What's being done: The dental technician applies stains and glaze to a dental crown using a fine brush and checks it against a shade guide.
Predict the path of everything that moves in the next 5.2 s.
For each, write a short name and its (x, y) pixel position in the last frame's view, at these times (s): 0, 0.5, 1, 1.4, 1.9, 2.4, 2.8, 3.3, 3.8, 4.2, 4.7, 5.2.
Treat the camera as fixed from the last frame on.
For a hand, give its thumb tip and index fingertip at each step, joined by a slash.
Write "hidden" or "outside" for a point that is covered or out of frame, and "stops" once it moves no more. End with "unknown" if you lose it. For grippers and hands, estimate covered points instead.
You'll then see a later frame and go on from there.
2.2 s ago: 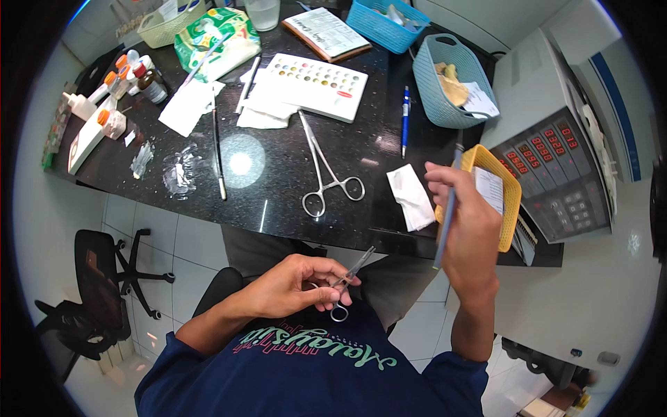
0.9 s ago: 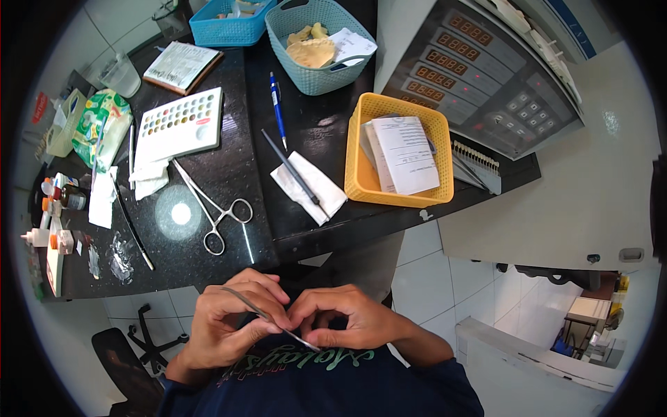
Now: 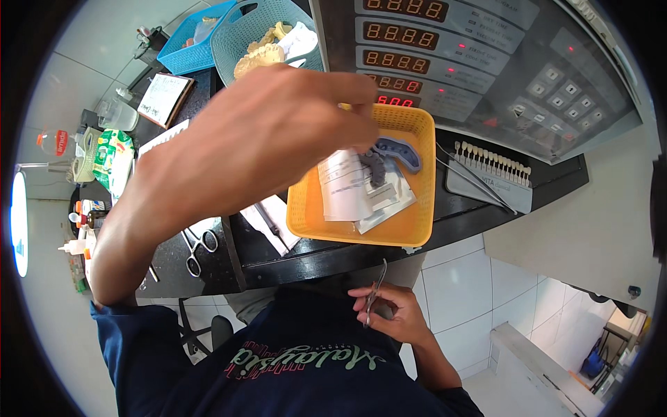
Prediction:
dark blue-grey fine brush: (266, 218) (266, 218) (266, 218) (266, 218) (266, 218) (266, 218) (266, 218) (266, 218) (266, 218) (266, 218) (266, 218) (269, 196)
steel forceps with rubber band: (373, 295) (373, 289) (374, 288) (374, 291) (377, 317) (348, 318) (225, 329) (187, 318) (181, 328) (169, 316) (165, 292) (168, 297)
ivory dental crown: hidden hidden hidden hidden hidden (244, 220) (166, 286) (146, 286) (161, 300) (149, 288) (153, 259) (162, 278)
left hand: (336, 146)/(357, 134) (290, 219)/(302, 204) (320, 166)/(324, 153) (338, 150)/(340, 140) (342, 144)/(349, 134) (234, 232)/(246, 206) (147, 305)/(146, 286) (132, 302)/(125, 289) (155, 328)/(154, 313) (149, 304)/(159, 295) (140, 279)/(152, 272) (165, 293)/(167, 286)
right hand: (360, 316)/(352, 294) (363, 309)/(355, 286) (361, 308)/(358, 284) (365, 308)/(360, 286) (364, 325)/(361, 302) (318, 363)/(319, 335) (233, 367)/(226, 338) (198, 356)/(188, 322) (207, 333)/(188, 311) (204, 333)/(183, 320) (204, 330)/(189, 323) (289, 216)/(282, 195)

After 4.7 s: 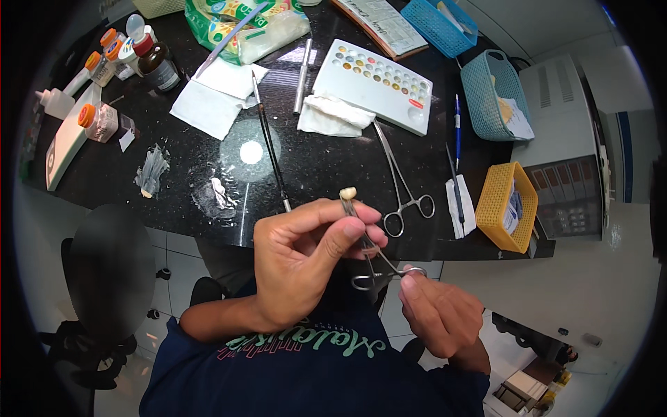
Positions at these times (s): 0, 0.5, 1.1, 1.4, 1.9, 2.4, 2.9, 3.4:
dark blue-grey fine brush: (456, 186) (457, 191) (500, 102) (407, 37) (395, 43) (470, 44) (483, 93) (480, 92)
steel forceps with rubber band: (370, 247) (373, 255) (336, 292) hidden hidden hidden hidden hidden
ivory dental crown: (347, 193) (374, 226) (326, 292) (293, 286) (292, 290) (284, 293) (269, 299) (269, 302)
left hand: (355, 219)/(368, 214) (371, 249)/(381, 239) (321, 306)/(333, 291) (298, 291)/(305, 277) (298, 292)/(305, 278) (296, 291)/(303, 278) (289, 297)/(290, 284) (291, 300)/(290, 286)
right hand: (413, 297)/(409, 290) (469, 211)/(471, 196) (471, 102)/(474, 94) (376, 49)/(378, 46) (367, 55)/(367, 50) (449, 46)/(446, 40) (455, 95)/(456, 93) (454, 93)/(455, 92)

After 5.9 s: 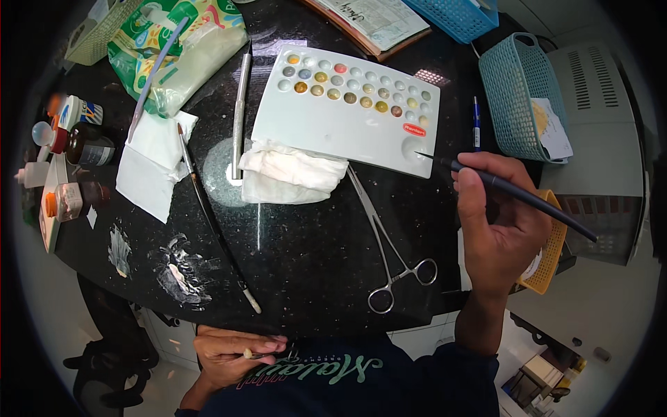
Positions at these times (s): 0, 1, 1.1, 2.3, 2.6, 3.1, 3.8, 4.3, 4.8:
dark blue-grey fine brush: (511, 188) (496, 335) (454, 349) (325, 371) (330, 368) (515, 203) (500, 188) (363, 360) (333, 366)
steel forceps with rubber band: (261, 357) (291, 339) (291, 338) (281, 340) (283, 337) (277, 343) (276, 343) (280, 338) (282, 338)
ivory dental crown: (248, 353) (274, 318) (274, 316) (270, 318) (272, 315) (257, 332) (255, 334) (276, 324) (277, 323)
left hand: (275, 356)/(272, 345) (278, 338)/(283, 329) (278, 338)/(284, 328) (278, 340)/(278, 330) (279, 338)/(280, 329) (277, 342)/(275, 331) (272, 341)/(271, 333) (283, 339)/(279, 330) (285, 340)/(280, 329)
right hand: (463, 174)/(470, 160) (490, 354)/(499, 305) (452, 368)/(460, 323) (309, 359)/(306, 357) (334, 383)/(339, 364) (480, 185)/(487, 172) (466, 171)/(471, 159) (367, 376)/(374, 355) (322, 362)/(319, 357)

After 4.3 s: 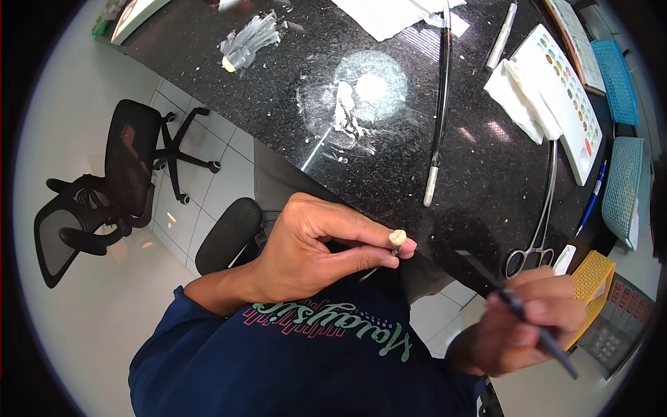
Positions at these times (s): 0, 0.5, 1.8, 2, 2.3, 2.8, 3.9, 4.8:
dark blue-grey fine brush: (518, 308) (478, 308) (478, 303) (475, 299) stops
steel forceps with rubber band: (391, 257) (391, 259) (393, 267) (394, 269) (390, 274) (390, 281) (381, 285) (368, 290)
ivory dental crown: (397, 238) (398, 238) (399, 223) (400, 222) (402, 217) (406, 217) (403, 212) (403, 211)
left hand: (387, 261)/(402, 246) (389, 263)/(401, 246) (388, 259)/(404, 246) (388, 260)/(404, 246) (393, 258)/(407, 244) (395, 264)/(402, 253) (390, 256)/(400, 252) (371, 248)/(400, 252)
right hand: (515, 328)/(532, 303) (453, 303)/(476, 290) (447, 296)/(474, 282) (450, 293)/(475, 280) (450, 295)/(480, 280) (450, 293)/(475, 280) stops

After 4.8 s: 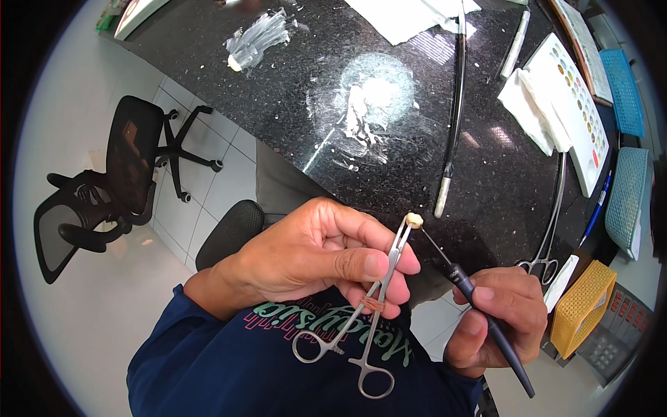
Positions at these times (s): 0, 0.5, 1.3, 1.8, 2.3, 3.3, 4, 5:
dark blue-grey fine brush: (482, 308) (483, 310) (482, 316) (480, 316) (476, 320) (615, 247) (612, 239) (485, 316)
steel forceps with rubber band: (376, 299) (398, 271) (404, 265) (404, 264) (396, 273) (380, 288) (386, 318) (393, 306)
ivory dental crown: (414, 220) (413, 229) (412, 237) (414, 238) (398, 250) (367, 272) (388, 264) (434, 224)
left hand: (382, 258)/(409, 261) (396, 266)/(414, 252) stops
right hand: (455, 300)/(482, 288) (474, 317)/(493, 297) (457, 315)/(480, 303) (458, 314)/(484, 305) (456, 332)/(476, 310) (609, 223)/(613, 217) (605, 215)/(609, 207) (459, 309)/(490, 305)

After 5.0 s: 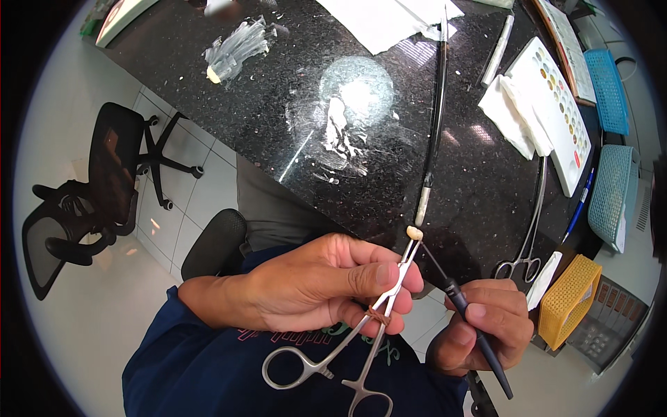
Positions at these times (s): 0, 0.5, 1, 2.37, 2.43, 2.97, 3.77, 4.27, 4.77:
dark blue-grey fine brush: (469, 317) (468, 311) (607, 261) (551, 330) (521, 327) (486, 317) (551, 333) (613, 152) (625, 211)
steel forceps with rubber band: (378, 313) (371, 309) (360, 313) (397, 314) (394, 314) (393, 311) (382, 308) (376, 315) (360, 303)
ivory dental crown: (415, 232) (407, 230) (400, 243) (437, 237) (432, 235) (437, 237) (426, 238) (425, 256) (408, 255)
left hand: (382, 255)/(416, 286) (379, 251)/(401, 280) (358, 264)/(385, 286) (398, 254)/(427, 282) (398, 253)/(424, 281) (397, 247)/(421, 278) (386, 260)/(408, 282) (386, 274)/(407, 294) (368, 266)/(381, 289)
right hand: (443, 311)/(473, 307) (451, 316)/(473, 300) (603, 238)/(607, 231) (549, 324)/(576, 299) (509, 331)/(544, 309) (458, 315)/(491, 307) (533, 324)/(562, 306) (595, 121)/(597, 123) (617, 187)/(615, 181)

